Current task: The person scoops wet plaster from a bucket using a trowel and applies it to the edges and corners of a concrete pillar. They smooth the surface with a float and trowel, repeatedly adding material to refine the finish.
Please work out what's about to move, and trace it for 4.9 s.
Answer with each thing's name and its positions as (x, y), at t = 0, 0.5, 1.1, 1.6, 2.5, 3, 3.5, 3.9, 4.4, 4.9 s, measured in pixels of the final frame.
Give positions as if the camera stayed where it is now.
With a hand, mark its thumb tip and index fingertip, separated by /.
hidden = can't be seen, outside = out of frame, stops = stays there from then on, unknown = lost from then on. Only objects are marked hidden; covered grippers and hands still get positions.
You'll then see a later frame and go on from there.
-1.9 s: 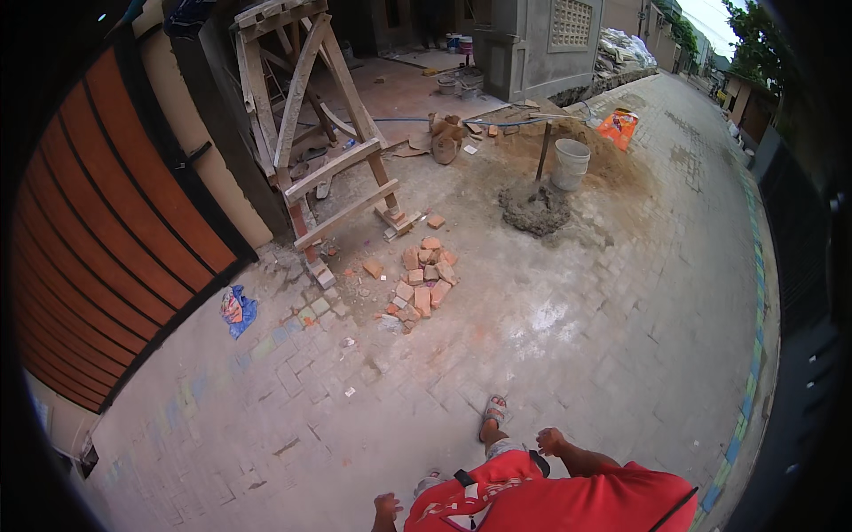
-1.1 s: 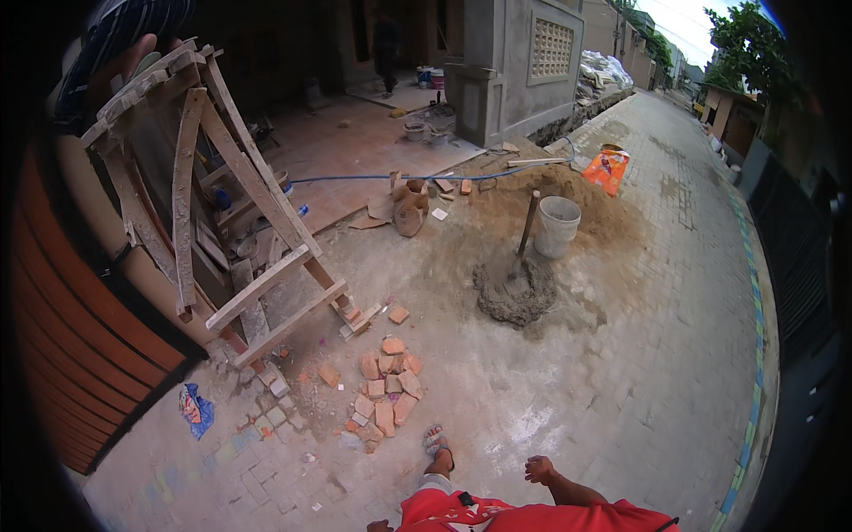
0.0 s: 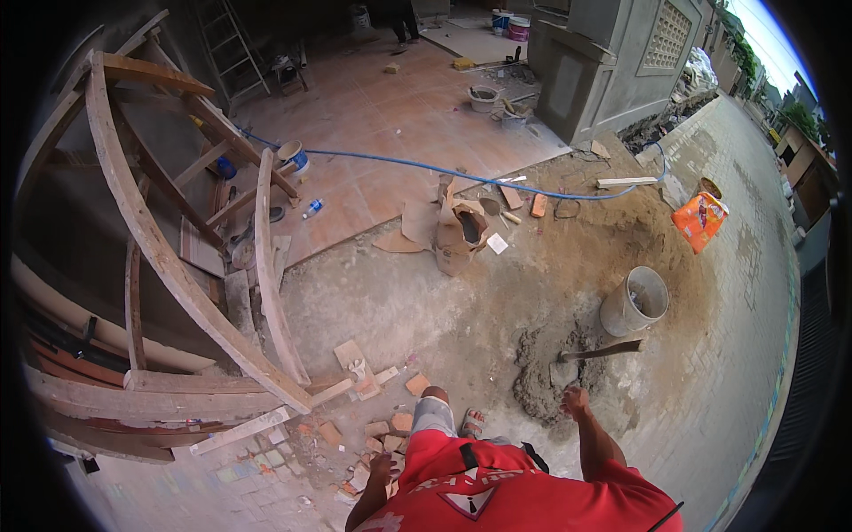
rectangular plastering float with block handle: hidden (520, 112) (520, 112) (520, 112) (520, 112) (520, 112) (520, 112) (521, 119) (549, 97) (565, 87)
left hand: (388, 455)/(390, 454) (352, 349)/(353, 352) (335, 189)/(335, 196) (348, 136)/(348, 142) (403, 66)/(404, 68) (432, 78)/(433, 82) (483, 85)/(482, 88) (492, 82)/(492, 83) (506, 75)/(508, 78) (519, 89)/(525, 90)
right hand: (565, 393)/(562, 391) (482, 270)/(484, 270) (457, 203)/(459, 207) (465, 97)/(468, 102) (463, 104)/(466, 114) (515, 114)/(518, 123) (528, 112)/(528, 113) (524, 123)/(519, 120) (550, 101)/(549, 104) (566, 95)/(565, 92)

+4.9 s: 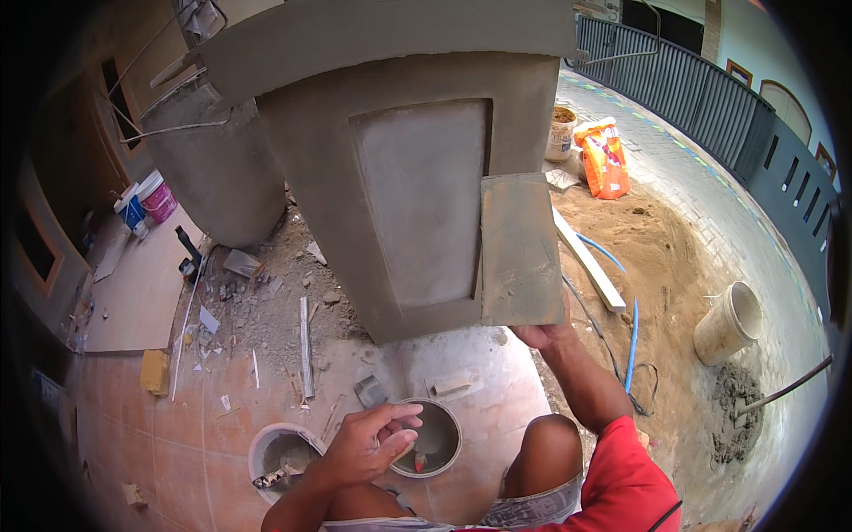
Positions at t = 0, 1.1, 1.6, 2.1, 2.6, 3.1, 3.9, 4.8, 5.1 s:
rectangular plastering float with block handle: (520, 250) (551, 116) (550, 45) (503, 78) (541, 28) (557, 46) (540, 37) (383, 40) (369, 33)
left hand: (414, 441)/(418, 412) (445, 462)/(449, 456) (454, 452)/(455, 451) (443, 465)/(453, 447) (436, 455)/(442, 444) (435, 463)/(443, 446) (423, 471)/(438, 448) stops
right hand: (539, 272)/(509, 258) (546, 136)/(571, 122) (551, 55)/(574, 48) (503, 102)/(527, 82) (534, 43)/(558, 39) (544, 62)/(568, 53) (533, 48)/(557, 44) (385, 66)/(413, 38) (375, 69)/(398, 26)

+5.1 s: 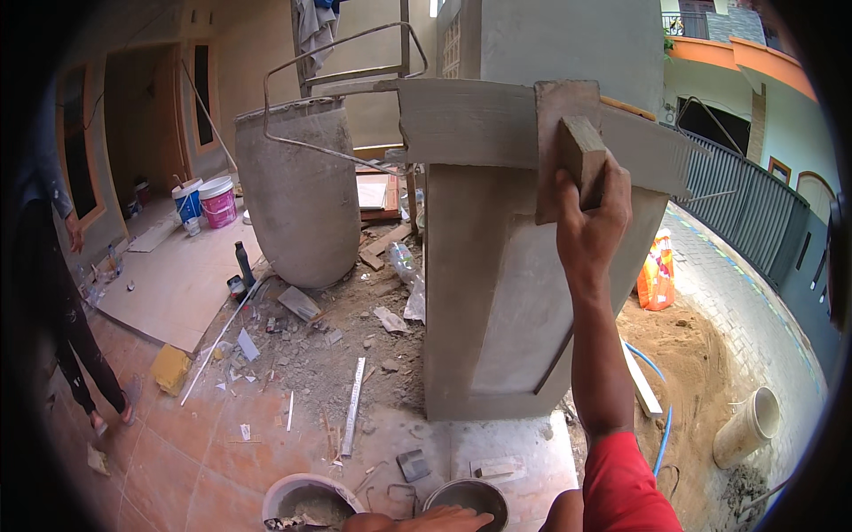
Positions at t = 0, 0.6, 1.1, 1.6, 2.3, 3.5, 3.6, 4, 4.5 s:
rectangular plastering float with block handle: (570, 148) (500, 127) (504, 145) (661, 171) (620, 169) (507, 131) (585, 145) (666, 235) (670, 234)
left hand: outside/(486, 523) outside/(480, 526) outside/(481, 526) outside/(484, 522) outside/(492, 517) outside/(478, 526) outside/(485, 531) outside outside
right hand: (558, 179)/(585, 147) (506, 166)/(531, 120) (514, 192)/(546, 142) (656, 188)/(679, 169) (617, 188)/(641, 166) (512, 157)/(538, 119) (589, 162)/(615, 137) (681, 245)/(674, 218) (685, 266)/(674, 248)

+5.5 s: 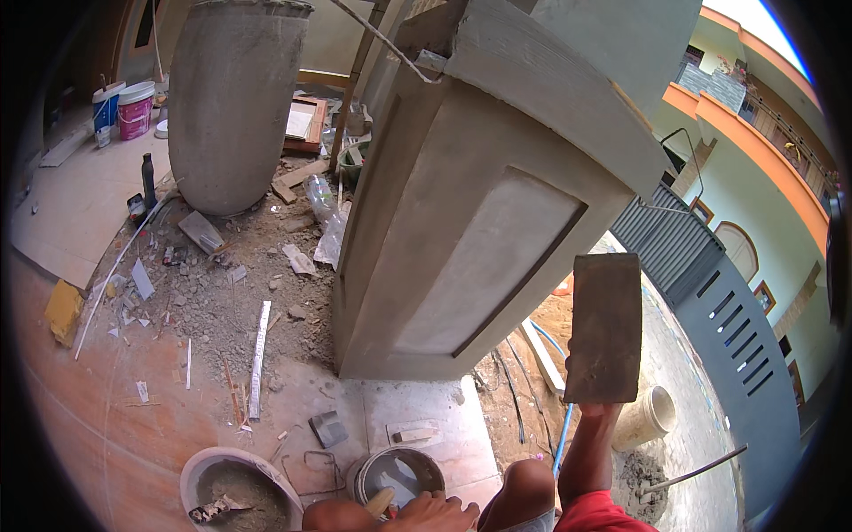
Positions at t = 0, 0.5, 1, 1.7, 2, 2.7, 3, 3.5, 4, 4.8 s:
rectangular plastering float with block handle: (604, 329) (519, 397) (454, 462) (442, 466) (436, 471) (430, 470) (425, 475) (420, 474) (419, 475) (429, 473)
metal scraper trowel with mottled handle: (218, 508) (218, 508) (218, 508) (225, 504) (230, 502) (237, 522) (235, 512) (250, 508) (231, 506) (242, 520)
left hand: outside/(466, 522) outside outside (217, 511)/(213, 507) (224, 522)/(214, 508) outside (243, 524)/(247, 528) (253, 512)/(257, 517) (252, 528)/(232, 518) outside/(239, 530)
right hand: (621, 338)/(605, 319) (538, 386)/(522, 377) (467, 450)/(453, 437) (452, 455)/(445, 442) (447, 461)/(439, 450) (444, 458)/(433, 447) (442, 463)/(430, 451) (434, 462)/(423, 450) (433, 464)/(423, 450) (442, 462)/(433, 449)

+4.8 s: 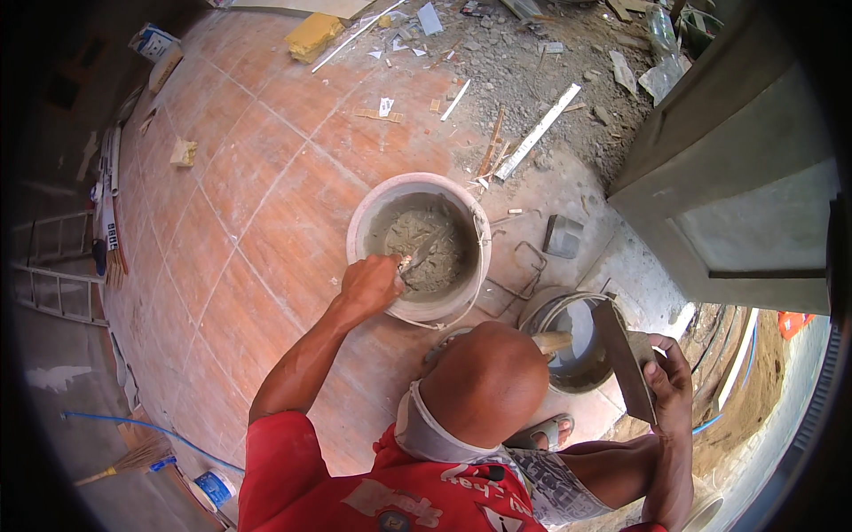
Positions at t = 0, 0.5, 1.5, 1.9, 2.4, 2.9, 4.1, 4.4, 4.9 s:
rectangular plastering float with block handle: (626, 360) (624, 357) (521, 237) (480, 244) (525, 243) (540, 242) (567, 241) (528, 237) (552, 224)
metal scraper trowel with mottled handle: (409, 261) (419, 274) (396, 258) (410, 231) (414, 231) (390, 212) (416, 208) (453, 196) (483, 191)
left hand: (397, 284)/(394, 268) (405, 294)/(412, 275) (399, 291)/(381, 265) (403, 248)/(386, 237) (388, 245)/(386, 232) (401, 242)/(387, 225) (421, 242)/(410, 219) (450, 221)/(440, 193) (444, 220)/(454, 188)
right hand: (650, 363)/(648, 342) (647, 360)/(645, 338) (553, 251)/(530, 225) (511, 254)/(477, 239) (559, 263)/(525, 245) (557, 259)/(531, 245) (580, 261)/(555, 243) (542, 255)/(521, 235) (564, 238)/(546, 222)

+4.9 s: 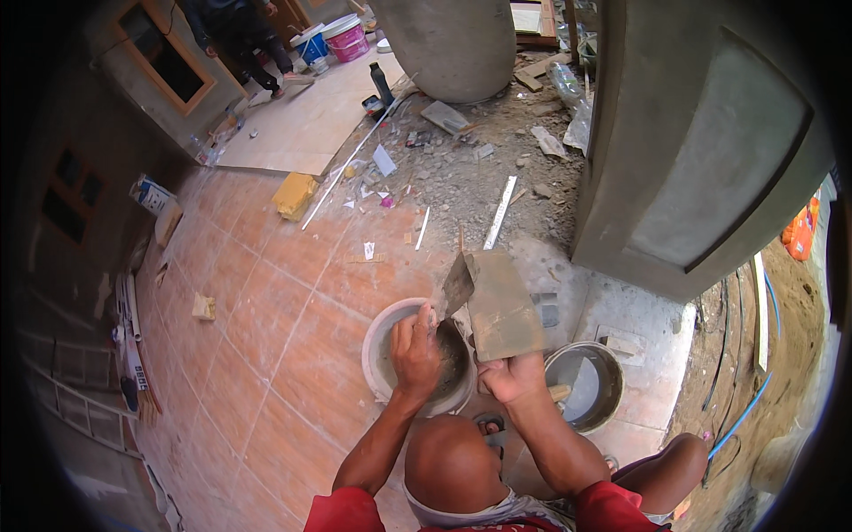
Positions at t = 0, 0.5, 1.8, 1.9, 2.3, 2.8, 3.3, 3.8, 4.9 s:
rectangular plastering float with block handle: (502, 306) (612, 285) (687, 315) (689, 315) (714, 322) (682, 322) (785, 249) hidden hidden
metal scraper trowel with mottled handle: (446, 301) (451, 323) (516, 341) (520, 340) (562, 359) (585, 387) (708, 438) stops
left hand: (429, 331)/(427, 305) (439, 357)/(444, 342) (501, 359)/(493, 338) (504, 359)/(496, 337) (532, 374)/(539, 350) (570, 384)/(578, 358) (636, 469)/(675, 415) unknown
right hand: (515, 312)/(497, 306) (622, 307)/(592, 285) (693, 335)/(675, 309) (694, 335)/(675, 308) (716, 344)/(702, 317) (693, 343)/(677, 321) (786, 287)/(784, 252) unknown

